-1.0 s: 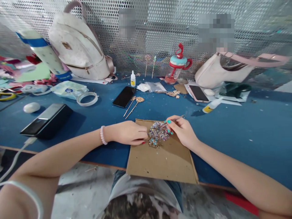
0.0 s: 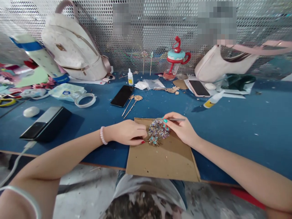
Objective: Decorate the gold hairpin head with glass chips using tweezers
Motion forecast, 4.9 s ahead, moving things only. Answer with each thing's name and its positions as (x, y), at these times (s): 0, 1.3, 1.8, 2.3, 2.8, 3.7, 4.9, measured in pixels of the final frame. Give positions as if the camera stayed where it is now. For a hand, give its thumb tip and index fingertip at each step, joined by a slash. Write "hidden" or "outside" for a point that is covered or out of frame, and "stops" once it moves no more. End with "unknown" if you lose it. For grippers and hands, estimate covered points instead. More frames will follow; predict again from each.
metal tweezers: (172, 119) (172, 133) (169, 129) (169, 129) (169, 130) (170, 130) (171, 126)
left hand: (143, 144)/(145, 138) (143, 138)/(143, 141) stops
right hand: (163, 120)/(161, 118) (166, 132)/(157, 131) (165, 129)/(161, 135) (165, 128)/(163, 133) (164, 130)/(163, 135) (165, 129)/(164, 135) (163, 127)/(162, 130)

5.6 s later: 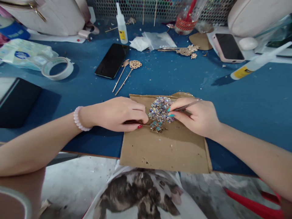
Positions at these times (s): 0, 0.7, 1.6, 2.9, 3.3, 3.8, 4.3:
metal tweezers: (183, 108) (181, 107) (182, 141) (178, 140) (178, 140) (179, 142) (179, 142)
left hand: (140, 123)/(142, 124) (141, 123)/(142, 125) (140, 121)/(141, 123) (135, 120)/(127, 120) (135, 120)/(126, 121) (135, 120)/(125, 120) (134, 121)/(123, 119)
right hand: (168, 109)/(167, 112) (168, 106)/(166, 111) (164, 143)/(167, 143) (161, 144)/(164, 143) (162, 144)/(165, 143) (162, 147)/(164, 145) (161, 147)/(165, 144)

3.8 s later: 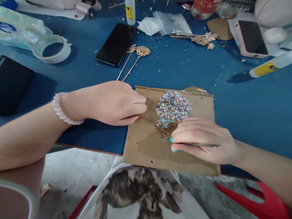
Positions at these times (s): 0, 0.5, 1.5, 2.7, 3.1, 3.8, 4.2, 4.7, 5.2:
metal tweezers: (192, 144) (191, 144) (192, 145) (195, 145) (211, 132) (215, 133) (208, 127) (209, 134) (211, 142)
left hand: (140, 115)/(129, 114) (138, 116)/(127, 113) (139, 115)/(127, 113) (139, 114)/(128, 113) (139, 113)/(128, 115) (148, 114)/(150, 123) (149, 113)/(154, 125) (147, 118)/(148, 124) (149, 120)/(144, 122)
right hand: (171, 147)/(173, 145) (170, 148)/(173, 145) (170, 148)/(173, 146) (172, 148)/(175, 146) (180, 132)/(183, 136) (181, 134)/(185, 136) (177, 130)/(179, 132) (181, 132)/(181, 135) (180, 132)/(182, 138)

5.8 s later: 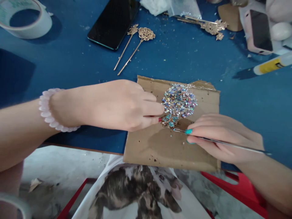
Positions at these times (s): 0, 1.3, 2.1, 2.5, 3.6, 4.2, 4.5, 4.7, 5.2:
metal tweezers: (220, 142) (220, 141) (240, 118) (227, 116) (215, 106) (227, 130) (223, 135) stops
left hand: (156, 117)/(145, 119) (156, 117)/(147, 118) (157, 116)/(149, 119) (158, 115)/(149, 120) (163, 121)/(150, 120) (161, 120)/(148, 117) (158, 120)/(145, 115) (159, 121)/(146, 117) (158, 118)/(146, 114)
right hand: (187, 131)/(189, 137) (186, 129)/(187, 138) (195, 117)/(195, 120) (193, 109)/(194, 116) (183, 106)/(185, 109) (186, 128)/(191, 133) (184, 132)/(189, 136) (184, 131)/(188, 137) (187, 130)/(193, 135)

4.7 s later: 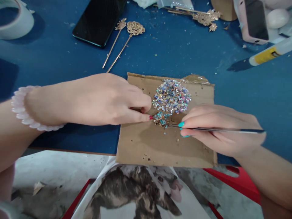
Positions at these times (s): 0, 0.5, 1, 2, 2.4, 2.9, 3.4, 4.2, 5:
left hand: (151, 118)/(139, 115) (149, 115)/(139, 112) (148, 116)/(137, 112) (150, 114)/(139, 114) (156, 111)/(145, 117) (153, 109)/(145, 115) (154, 106)/(147, 120) stops
right hand: (176, 128)/(180, 134) (179, 126)/(186, 131) (180, 131)/(186, 135) (177, 131)/(183, 134) (179, 132)/(183, 133) (174, 129)/(180, 131) (175, 129)/(180, 130) (176, 128)/(180, 132) (176, 129)/(181, 133)

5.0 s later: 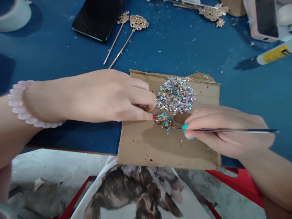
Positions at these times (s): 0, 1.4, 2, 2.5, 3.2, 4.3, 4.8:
metal tweezers: (222, 130) (221, 130) (222, 130) (221, 130) (221, 130) (239, 108) (223, 109)
right hand: (180, 129)/(186, 134) (180, 130)/(186, 132) (180, 129)/(185, 132) (180, 130)/(185, 133) (180, 129)/(185, 133) (192, 108)/(193, 112) (187, 109)/(188, 113)

